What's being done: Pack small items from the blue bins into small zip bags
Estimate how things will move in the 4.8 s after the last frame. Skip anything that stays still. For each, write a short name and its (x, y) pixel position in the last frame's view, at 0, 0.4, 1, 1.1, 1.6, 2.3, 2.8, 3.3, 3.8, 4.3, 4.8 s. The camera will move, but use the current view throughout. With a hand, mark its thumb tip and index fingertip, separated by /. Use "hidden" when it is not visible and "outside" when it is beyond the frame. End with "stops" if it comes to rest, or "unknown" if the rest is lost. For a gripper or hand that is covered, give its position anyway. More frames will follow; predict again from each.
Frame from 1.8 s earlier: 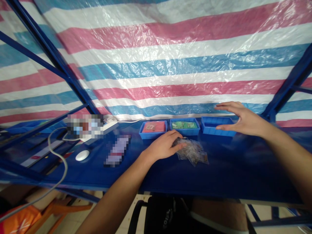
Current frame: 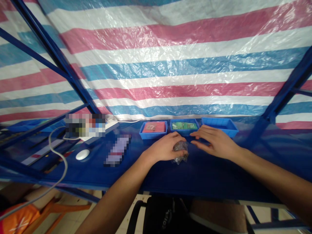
blue plastic bin: (185, 128) (185, 128) (185, 128) (185, 128) (185, 128) (184, 127) (189, 118) (201, 119) (196, 123) (207, 123) (217, 127)
bunch of green zip bags: (184, 125) (184, 125) (184, 125) (184, 125) (184, 125) (183, 125) (189, 116) (200, 114) (195, 121) (203, 118) (213, 125)
left hand: (187, 154)/(189, 143) (187, 154)/(190, 143) (185, 154)/(190, 146) (187, 155)/(190, 146) (190, 158)/(191, 148) (192, 166)/(192, 153) (190, 162)/(189, 152) (191, 156)/(189, 139) (190, 139)/(174, 111) (195, 147)/(180, 113) (196, 162)/(189, 119)
right hand: (195, 145)/(189, 138) (209, 127)/(206, 122) (201, 132)/(196, 127) (201, 132)/(197, 127) (201, 132)/(195, 127) (197, 131)/(194, 131) (205, 124)/(202, 121) (221, 121)/(220, 118) (216, 129)/(214, 126) (225, 119)/(220, 98) (234, 122)/(227, 101)

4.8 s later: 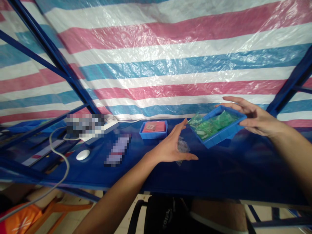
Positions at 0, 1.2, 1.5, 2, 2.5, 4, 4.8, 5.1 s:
blue plastic bin: (217, 127) (207, 135) (203, 135) (197, 134) (193, 136) (203, 128) (197, 116) (195, 113)
bunch of green zip bags: (213, 124) (191, 146) (189, 145) (188, 149) (191, 154) (197, 153) stops
left hand: (196, 162)/(188, 118) (198, 166)/(198, 132) (198, 165)/(195, 125) (196, 163)/(199, 138) (199, 167)/(201, 143) (202, 169)/(208, 146) (202, 170)/(210, 145) (204, 171)/(211, 145)
right hand: (235, 121)/(227, 100) (204, 132)/(211, 103) (198, 137)/(207, 107) (194, 141)/(197, 113) (192, 147)/(187, 123) (201, 139)/(195, 115) unknown

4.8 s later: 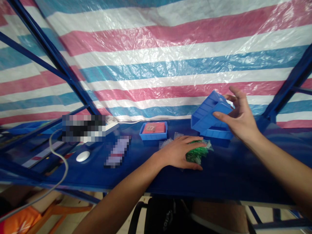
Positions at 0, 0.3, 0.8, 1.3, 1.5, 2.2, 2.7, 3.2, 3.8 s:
blue plastic bin: (196, 117) (195, 114) (183, 121) (184, 125) stops
stack of red zip bags: (154, 128) (154, 128) (154, 128) (154, 128) (154, 128) (154, 128) (154, 128) (152, 127) (161, 126)
left hand: (202, 171)/(210, 146) (204, 172)/(210, 146) (204, 171)/(210, 146) (204, 172)/(209, 145) (205, 174)/(208, 144) (168, 133)/(170, 130) (169, 132)/(173, 126) (174, 131)/(175, 127) (165, 126)/(156, 120)

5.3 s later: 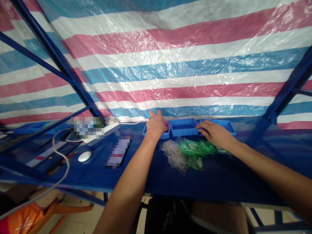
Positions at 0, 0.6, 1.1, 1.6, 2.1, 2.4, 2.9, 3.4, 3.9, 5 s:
stack of red zip bags: (162, 127) (156, 115) (152, 159) (162, 157) stops
left hand: (166, 129)/(160, 113) (161, 120)/(148, 94) (154, 160)/(155, 138) (167, 157)/(167, 136) (164, 132)/(168, 127) (169, 131)/(174, 129) (172, 130)/(177, 130) (170, 130)/(175, 131) (171, 131)/(175, 133) (173, 127)/(176, 124)
right hand: (200, 130)/(196, 129) (201, 130)/(197, 128) (201, 131)/(196, 128) (200, 131)/(196, 128) (201, 131)/(196, 128) (200, 130)/(196, 128) (202, 130)/(195, 127) (202, 130)/(195, 129) (202, 130)/(196, 129) (189, 151)/(183, 146)

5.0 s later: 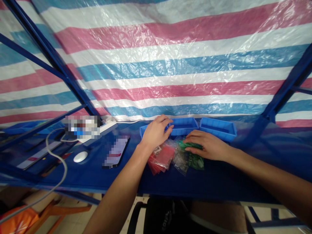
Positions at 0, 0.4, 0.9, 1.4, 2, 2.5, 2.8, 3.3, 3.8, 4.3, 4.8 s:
small green zip bag: (188, 145) (188, 138) (186, 133) (187, 131) (190, 128) (187, 130) (187, 133) (190, 127) (187, 131) (190, 127) (192, 131)
left hand: (172, 126)/(174, 123) (176, 128)/(179, 124) (185, 135)/(190, 125) (185, 135)/(191, 125) (189, 142)/(193, 131) (186, 135)/(188, 131) (186, 136)/(187, 133) (189, 141)/(194, 128) (186, 135)/(189, 132) (191, 142)/(192, 123) (186, 134)/(191, 131)
right hand: (188, 150)/(182, 145) (192, 138)/(186, 136) (192, 134)/(188, 132) (191, 135)/(189, 129) (193, 132)/(194, 119) (191, 136)/(189, 130) (190, 138)/(190, 133) (194, 130)/(193, 121) (194, 132)/(189, 131) (194, 129)/(199, 136) (196, 126)/(201, 136)

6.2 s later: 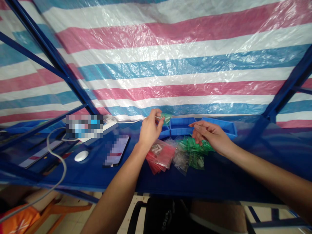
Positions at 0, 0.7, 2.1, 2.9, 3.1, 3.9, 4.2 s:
small green zip bag: (165, 119) (175, 125) (185, 136) (184, 136) (182, 137) hidden hidden
left hand: (164, 119)/(163, 113) (177, 131)/(176, 124) (185, 135)/(188, 131) (185, 137)/(187, 128) (184, 138)/(187, 128) (183, 134)/(187, 125) (192, 146)/(192, 139)
right hand: (195, 127)/(190, 127) (193, 130)/(190, 131) (192, 136)/(189, 134) (191, 136)/(188, 135) (190, 137)/(188, 136) (208, 121)/(205, 120) (204, 124)/(206, 124)

